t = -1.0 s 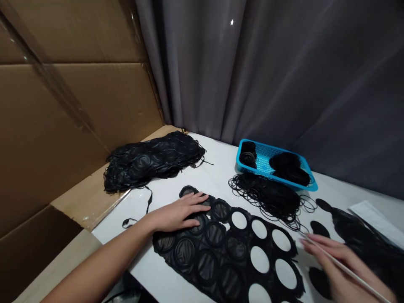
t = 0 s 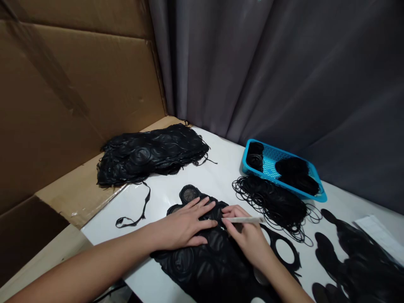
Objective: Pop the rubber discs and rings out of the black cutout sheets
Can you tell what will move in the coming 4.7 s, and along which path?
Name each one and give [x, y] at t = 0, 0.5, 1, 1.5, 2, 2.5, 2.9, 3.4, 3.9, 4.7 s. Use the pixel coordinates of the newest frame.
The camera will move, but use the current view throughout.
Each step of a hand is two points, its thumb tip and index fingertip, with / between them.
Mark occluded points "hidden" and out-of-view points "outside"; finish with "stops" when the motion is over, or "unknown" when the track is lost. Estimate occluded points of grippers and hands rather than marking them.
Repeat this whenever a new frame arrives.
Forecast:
white pen-like tool: [242, 220] [268, 193] [222, 206] [220, 205] [236, 180] [202, 194] [201, 194] [187, 216] [202, 203] [192, 217]
black rubber disc: [222, 211] [255, 190] hidden hidden hidden hidden hidden hidden hidden hidden
left hand: [207, 244]/[219, 224] [205, 245]/[217, 222] [193, 243]/[202, 217] [192, 243]/[202, 217] [190, 238]/[197, 212] [179, 225]/[184, 206] [179, 224]/[184, 206] [178, 223]/[185, 207] [168, 227]/[174, 215] [168, 252]/[174, 234]
right hand: [225, 219]/[224, 225] [249, 189]/[246, 194] [206, 206]/[205, 211] [205, 209]/[204, 215] [222, 178]/[220, 181] [188, 198]/[190, 203] [187, 198]/[189, 203] [188, 204]/[182, 205] [193, 201]/[189, 204] [177, 222]/[178, 228]

